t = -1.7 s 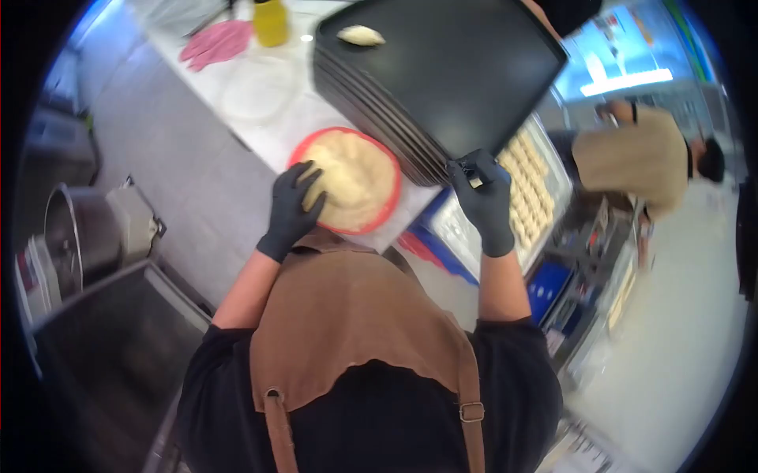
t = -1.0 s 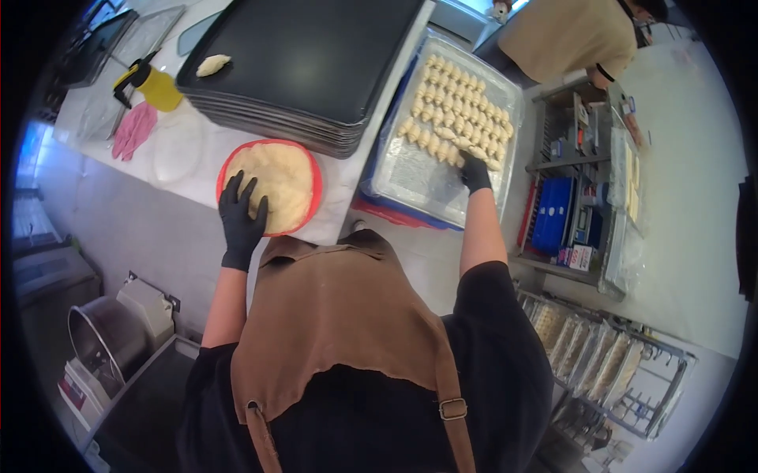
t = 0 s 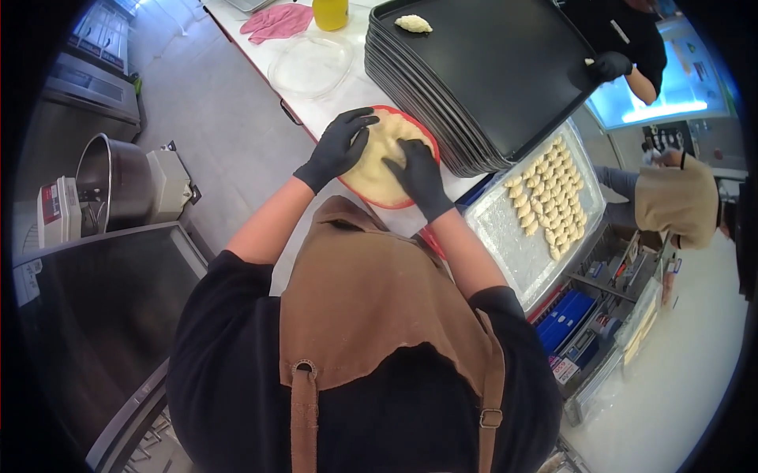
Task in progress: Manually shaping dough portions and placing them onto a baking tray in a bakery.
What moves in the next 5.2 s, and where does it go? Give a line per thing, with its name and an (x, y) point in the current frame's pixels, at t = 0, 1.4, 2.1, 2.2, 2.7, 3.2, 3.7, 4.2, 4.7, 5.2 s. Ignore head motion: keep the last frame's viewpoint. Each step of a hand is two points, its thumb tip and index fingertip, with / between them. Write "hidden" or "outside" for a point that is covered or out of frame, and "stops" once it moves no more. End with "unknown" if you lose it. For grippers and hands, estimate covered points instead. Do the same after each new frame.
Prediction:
rolled croissant dough piece: (399, 151) (388, 147) (443, 51) stops
rolled croissant dough piece: hidden hidden hidden hidden hidden hidden (529, 227) (530, 236) (398, 162) (384, 170)
left hand: (370, 140)/(379, 125) (385, 165)/(394, 141) (370, 155)/(375, 132) (367, 153)/(371, 131) (376, 165)/(380, 144) (375, 163)/(378, 139) (375, 163)/(378, 138) (410, 175)/(417, 145) (361, 126)/(372, 114) (353, 141)/(362, 129)
right hand: (391, 158)/(400, 146) (398, 152)/(394, 146) (446, 60)/(451, 46) (445, 64)/(452, 47) (397, 31)/(404, 13) (542, 115)/(540, 111) (533, 219)/(530, 224) (526, 235)/(526, 232) (389, 174)/(398, 158) (382, 181)/(379, 167)

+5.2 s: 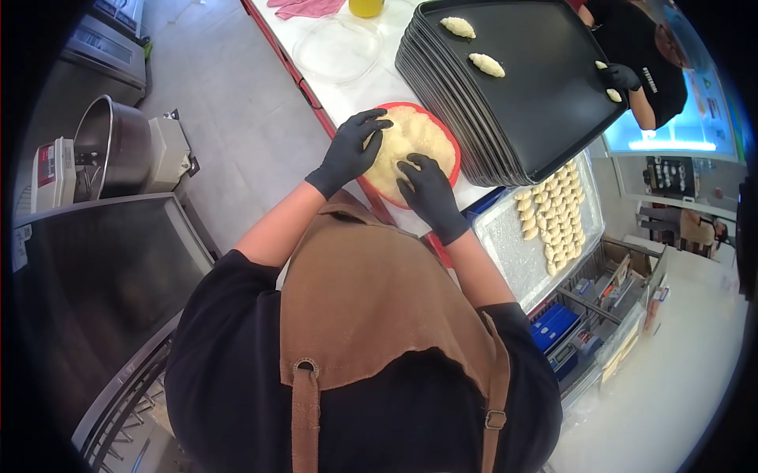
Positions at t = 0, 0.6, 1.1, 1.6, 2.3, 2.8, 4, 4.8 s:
rolled croissant dough piece: (406, 169) (419, 162) (410, 164) (446, 144) (514, 104) stops
rolled croissant dough piece: hidden hidden hidden hidden hidden (519, 229) (419, 156) (425, 144)
left hand: (377, 134)/(389, 124) (395, 159)/(413, 130) (408, 175)/(412, 157) (435, 159)/(446, 130) (398, 155)/(407, 134) (398, 161)/(404, 132) (376, 121)/(390, 108) (386, 140)/(402, 123)
right hand: (401, 179)/(400, 164) (430, 153)/(418, 154) (429, 155)/(418, 157) (446, 162)/(450, 134) (537, 125)/(545, 107) (532, 227)/(527, 232) (410, 157)/(414, 144) (416, 143)/(419, 134)

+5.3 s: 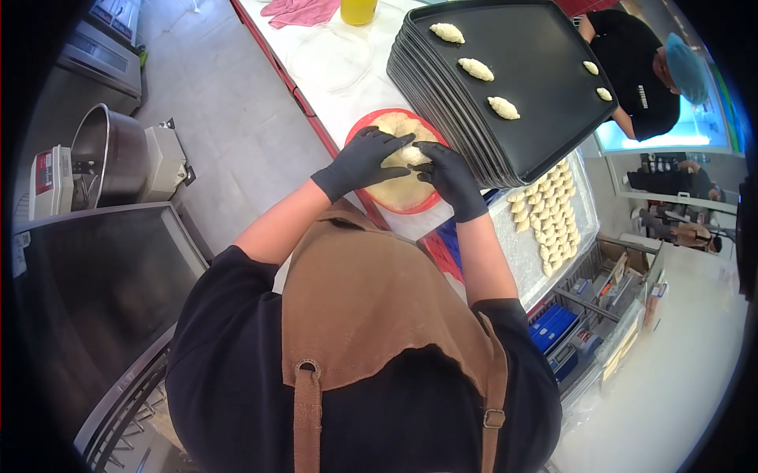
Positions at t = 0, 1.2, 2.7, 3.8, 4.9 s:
rolled croissant dough piece: (410, 155) (475, 151) (523, 142) stops
rolled croissant dough piece: hidden hidden (525, 230) (476, 217) (401, 156)
left hand: (400, 171)/(408, 144) (405, 167)/(419, 140) (395, 182)/(412, 139) (400, 175)/(425, 140) (380, 130)/(387, 120)
right hand: (425, 148)/(414, 146) (473, 167)/(478, 144) (531, 225)/(528, 230) (476, 216)/(468, 209) (399, 166)/(401, 155)

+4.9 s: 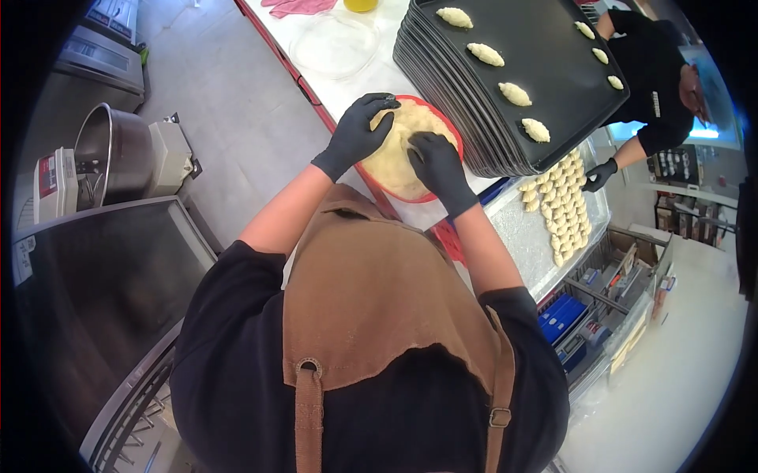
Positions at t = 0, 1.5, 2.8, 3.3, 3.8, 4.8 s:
rolled croissant dough piece: (411, 144) (409, 147) (486, 7) stops
rolled croissant dough piece: hidden hidden hidden (524, 204) (532, 223) (411, 159)
left hand: (389, 118)/(396, 107) (411, 161)/(414, 124) (415, 177)/(426, 138) (412, 168)/(427, 133) (422, 168)/(433, 149) (383, 123)/(391, 112)
right hand: (409, 155)/(411, 143) (428, 140)/(422, 137) (584, 208)/(576, 209) (529, 195)/(528, 203) (540, 220)/(534, 217) (408, 171)/(410, 155)

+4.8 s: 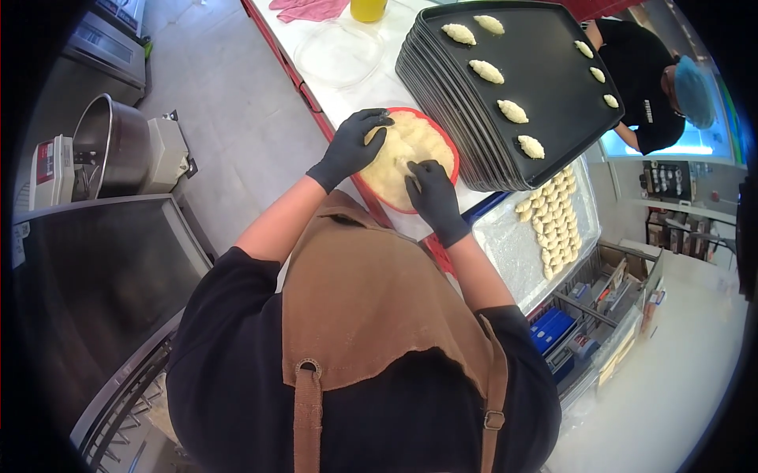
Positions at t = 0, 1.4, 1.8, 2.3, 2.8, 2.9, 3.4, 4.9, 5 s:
rolled croissant dough piece: (407, 169) (401, 165) (474, 91) (517, 58) stops
rolled croissant dough piece: hidden hidden hidden hidden hidden hidden (511, 208) (413, 166) (409, 164)
left hand: (382, 133)/(390, 122) (400, 177)/(404, 156) (408, 173)/(411, 131) (408, 181)/(415, 147) (409, 187)/(421, 148) (415, 186)/(431, 147) (408, 184)/(423, 146) (381, 123)/(392, 110) (381, 127)/(392, 115)
right hand: (404, 181)/(407, 165) (426, 160)/(429, 152) (487, 89)/(477, 86) (523, 51)/(520, 58) (573, 189)/(564, 194) (542, 214)/(535, 219) (511, 201)/(513, 207) (407, 174)/(412, 158) (407, 171)/(409, 158)

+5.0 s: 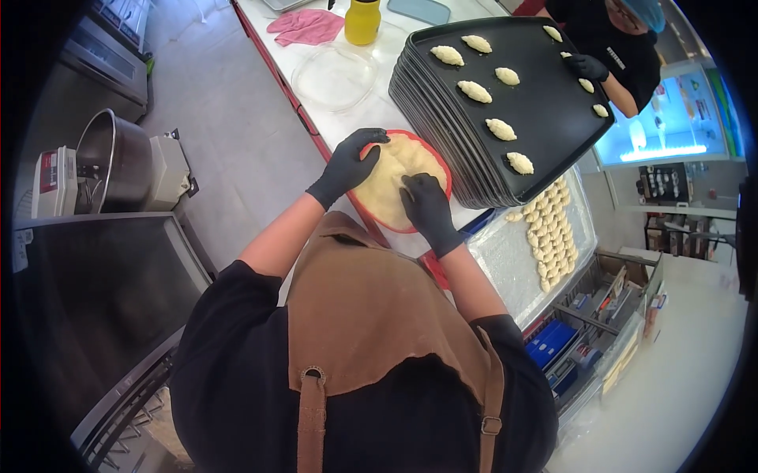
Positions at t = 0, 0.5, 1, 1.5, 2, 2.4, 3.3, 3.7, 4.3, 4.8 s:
rolled croissant dough piece: (403, 184) (398, 189) (406, 186) (400, 184) (395, 184) (393, 184) (524, 110) stops
left hand: (375, 150)/(385, 138) (373, 161)/(382, 150) (382, 183)/(401, 162) (401, 201)/(405, 174) (397, 196)/(393, 178) (398, 197)/(398, 176) (402, 202)/(404, 170) (403, 202)/(403, 171) (414, 133)/(421, 109) (501, 78)/(499, 68)
right hand: (401, 192)/(402, 179) (399, 196)/(401, 186) (411, 175)/(405, 176) (415, 172)/(407, 179) (390, 202)/(409, 169) (410, 190)/(423, 168) (529, 111)/(531, 109) (524, 118)/(532, 103) (458, 236)/(455, 221) (522, 270)/(519, 264)

